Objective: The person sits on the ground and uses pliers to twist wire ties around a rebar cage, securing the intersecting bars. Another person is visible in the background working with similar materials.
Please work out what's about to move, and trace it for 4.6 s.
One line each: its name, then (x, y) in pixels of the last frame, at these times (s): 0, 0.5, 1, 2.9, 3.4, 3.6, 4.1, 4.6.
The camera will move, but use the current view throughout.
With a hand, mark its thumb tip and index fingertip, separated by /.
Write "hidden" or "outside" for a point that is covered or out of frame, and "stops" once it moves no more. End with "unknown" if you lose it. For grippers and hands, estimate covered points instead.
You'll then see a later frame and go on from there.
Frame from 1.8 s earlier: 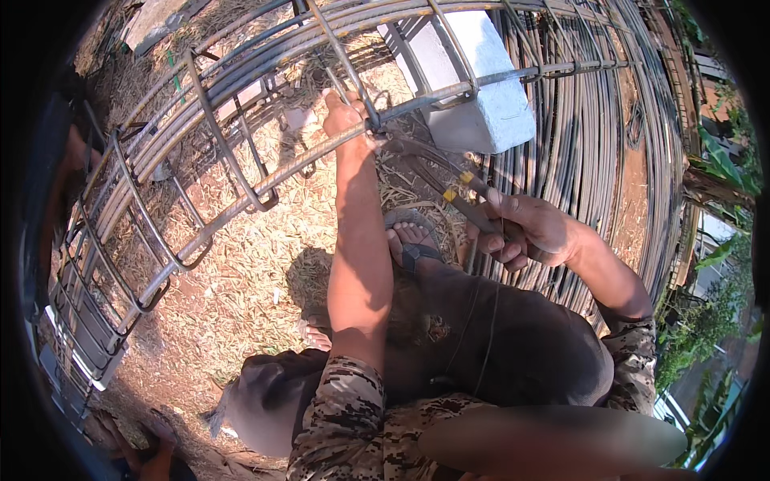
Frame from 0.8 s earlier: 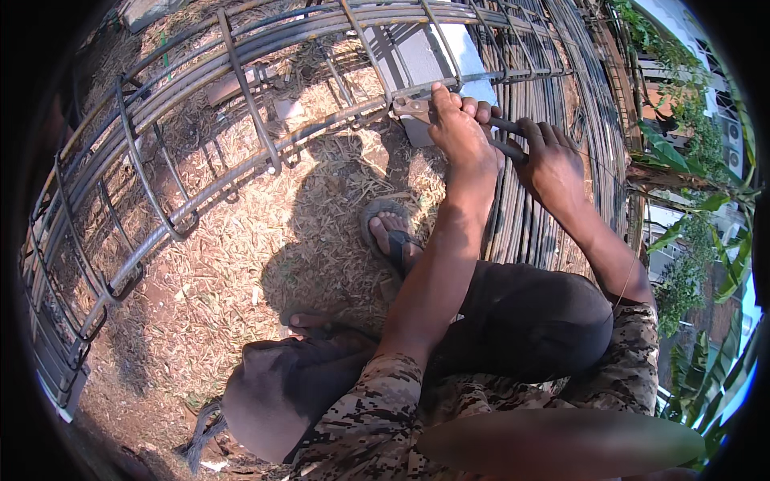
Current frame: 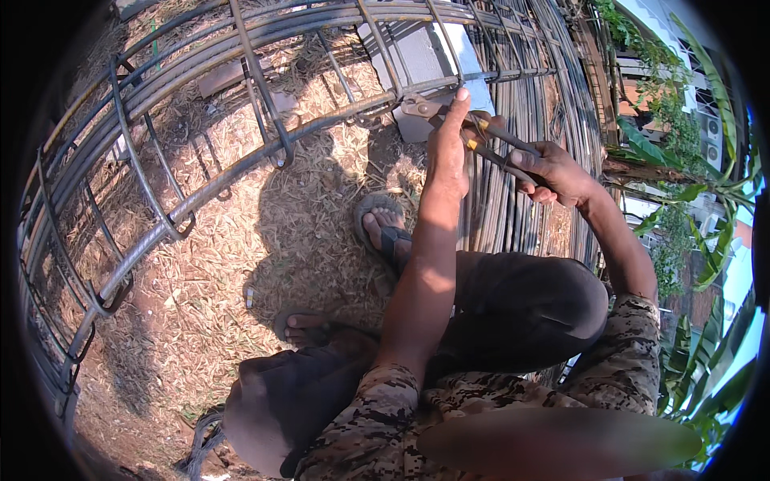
steel pliers with yellow handle bands: (473, 133) (556, 147) (482, 124) (275, 229) (271, 218) (262, 236) (243, 304) (232, 309)
thin tie wire: hidden hidden hidden (400, 213) (359, 208) (324, 217) (319, 231) (327, 265)
left hand: (461, 91)/(478, 116) (575, 130)/(559, 157) (466, 80)/(481, 114) (192, 223)/(218, 204) (202, 209)/(228, 177) (195, 230)/(215, 179) (187, 268)/(222, 253) (232, 248)/(261, 226)
right hand: (508, 155)/(506, 173) (527, 216)/(521, 205) (570, 167)/(508, 148) (443, 208)/(427, 231) (393, 240)/(378, 233) (350, 251)/(341, 236) (389, 207)/(367, 197) (368, 267)/(351, 255)

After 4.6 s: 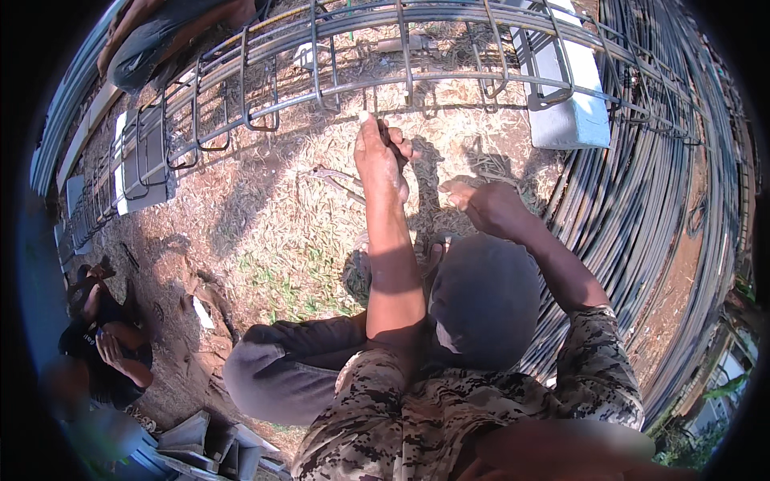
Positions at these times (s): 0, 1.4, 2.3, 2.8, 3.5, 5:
thin tie wire: (423, 174) (434, 101) (389, 201) (416, 157) (389, 181) (389, 184)
left hand: (366, 117)/(391, 125) (273, 99)/(297, 122) (212, 119)/(231, 145) (332, 80)/(346, 100) (294, 105)/(311, 128) (292, 92)/(298, 111)
right hand: (455, 200)/(448, 187) (476, 82)/(472, 82) (476, 249)/(476, 259) (437, 202)/(441, 184) (435, 202)/(419, 182) (439, 218)/(424, 210)

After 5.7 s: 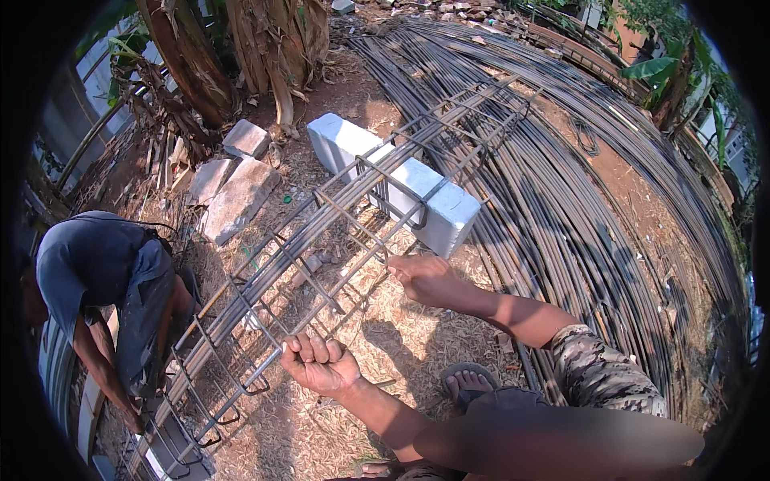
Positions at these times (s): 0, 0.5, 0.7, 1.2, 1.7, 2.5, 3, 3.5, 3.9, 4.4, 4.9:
thin tie wire: (367, 303) (372, 342) (384, 382) (377, 378) (364, 372) (353, 318) (355, 354) (368, 394) (371, 348) (369, 342) (375, 318)
left hand: (276, 345)/(288, 351) (282, 344)/(292, 346) (266, 359)/(274, 358) (244, 362)/(252, 371) (254, 364)/(277, 364) (263, 363)/(288, 377) (262, 369)/(282, 381) (245, 391)/(268, 405) (268, 345)/(293, 342) (277, 348)/(308, 367) (277, 351)/(304, 371)
right hand: (401, 318)/(387, 314) (424, 325)/(411, 321) (441, 369)/(436, 377) (464, 370)/(463, 384) (414, 369)/(405, 366) (394, 337)/(382, 336) (408, 337)/(388, 331) (437, 389)/(435, 394) (408, 367)/(398, 354) (386, 347)/(386, 343) (408, 297)/(405, 307)

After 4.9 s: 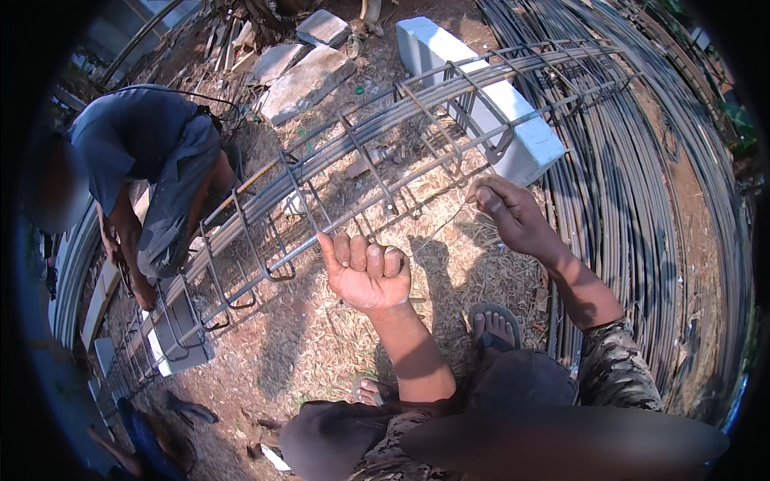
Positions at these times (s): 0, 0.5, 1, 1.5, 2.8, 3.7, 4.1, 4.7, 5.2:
thin tie wire: (439, 226) (430, 300) (433, 223) (398, 202) (397, 203) (390, 197) (389, 200) (375, 195) (385, 194)
left hand: (318, 237)/(343, 265) (296, 242)/(327, 256) (427, 223)/(441, 233) (401, 208)/(377, 192) (401, 205)/(382, 189) (388, 196)/(385, 191) (384, 203)/(380, 190) (365, 187)/(365, 197) (377, 185)/(381, 185)
right hand: (480, 214)/(471, 225) (501, 326)/(502, 327) (434, 205)/(424, 205) (405, 206)/(399, 193) (401, 200)/(403, 188) (400, 201)/(390, 190) (389, 206)/(390, 182) (383, 206)/(389, 181) (403, 211)/(398, 198)

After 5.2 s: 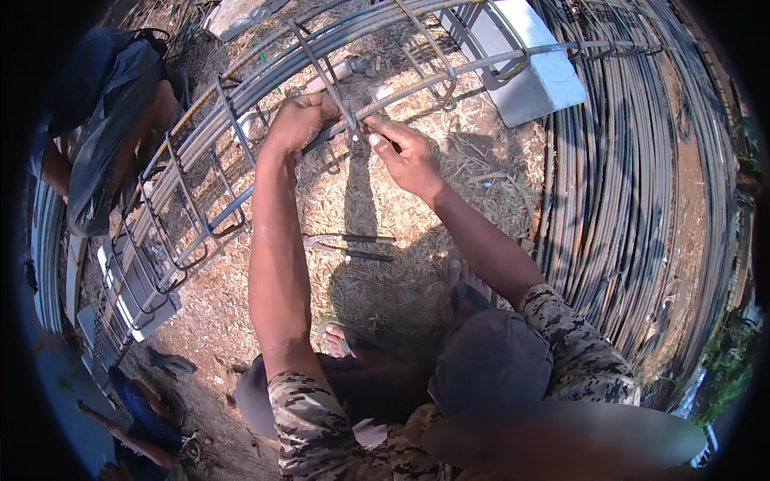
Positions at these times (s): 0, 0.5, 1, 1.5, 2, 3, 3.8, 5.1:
steel pliers with yellow handle bands: (344, 244) (344, 244) (344, 244) (344, 244) (344, 244) (344, 244) (466, 209) (388, 131)
thin tie wire: (350, 120) (351, 123) (365, 136) (339, 167) (339, 149) (355, 169) (355, 169) (362, 128)
left hand: (341, 107)/(346, 106) (332, 103)/(337, 105) (353, 130)/(346, 122) (386, 129)/(354, 120) (370, 130)/(363, 130) (313, 147)/(323, 173) (340, 130)/(364, 137) (369, 88)/(394, 102)
right hand: (373, 140)/(367, 123) (384, 144)/(361, 127) (379, 136)/(364, 135) (307, 241)/(322, 212) (250, 188)/(278, 182) (394, 206)/(380, 211) (491, 227)/(488, 218) (496, 107)/(468, 96)

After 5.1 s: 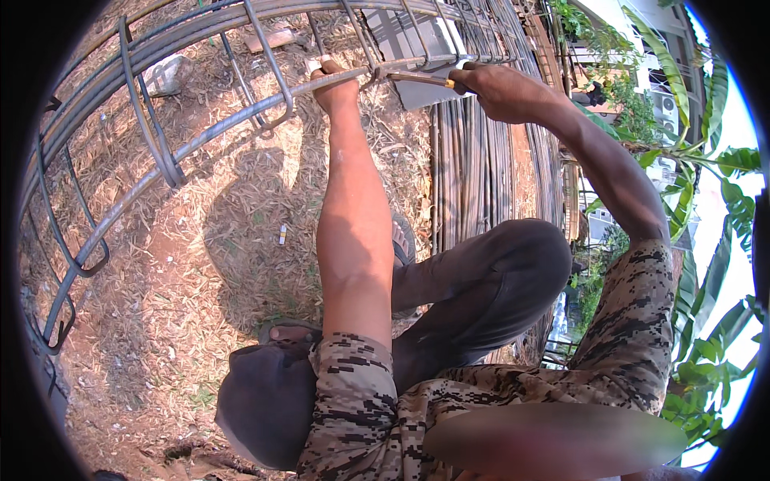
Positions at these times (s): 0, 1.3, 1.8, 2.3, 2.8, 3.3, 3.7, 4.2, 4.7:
steel pliers with yellow handle bands: (443, 82) (402, 119) (404, 110) (453, 121) (443, 135) (446, 124) (441, 108) (443, 107) (491, 103)
thin tie wire: (375, 78) (370, 87) (360, 97) (370, 90) (360, 81) (372, 79) (373, 79) (368, 81) (355, 81)
left hand: (327, 55)/(334, 75) (314, 54)/(327, 73) (313, 55)/(326, 70) (400, 94)/(404, 99) (404, 91)/(396, 124) (418, 88)/(415, 102) (421, 78)/(423, 93) (417, 100)/(410, 102) (395, 107)/(392, 113)
right hand: (487, 87)/(454, 77) (365, 162)/(375, 165) (358, 156)/(367, 157) (424, 149)/(418, 171) (408, 172)/(398, 178) (445, 147)/(430, 167) (466, 129)/(441, 146) (419, 161)/(414, 171) (400, 167)/(396, 182)

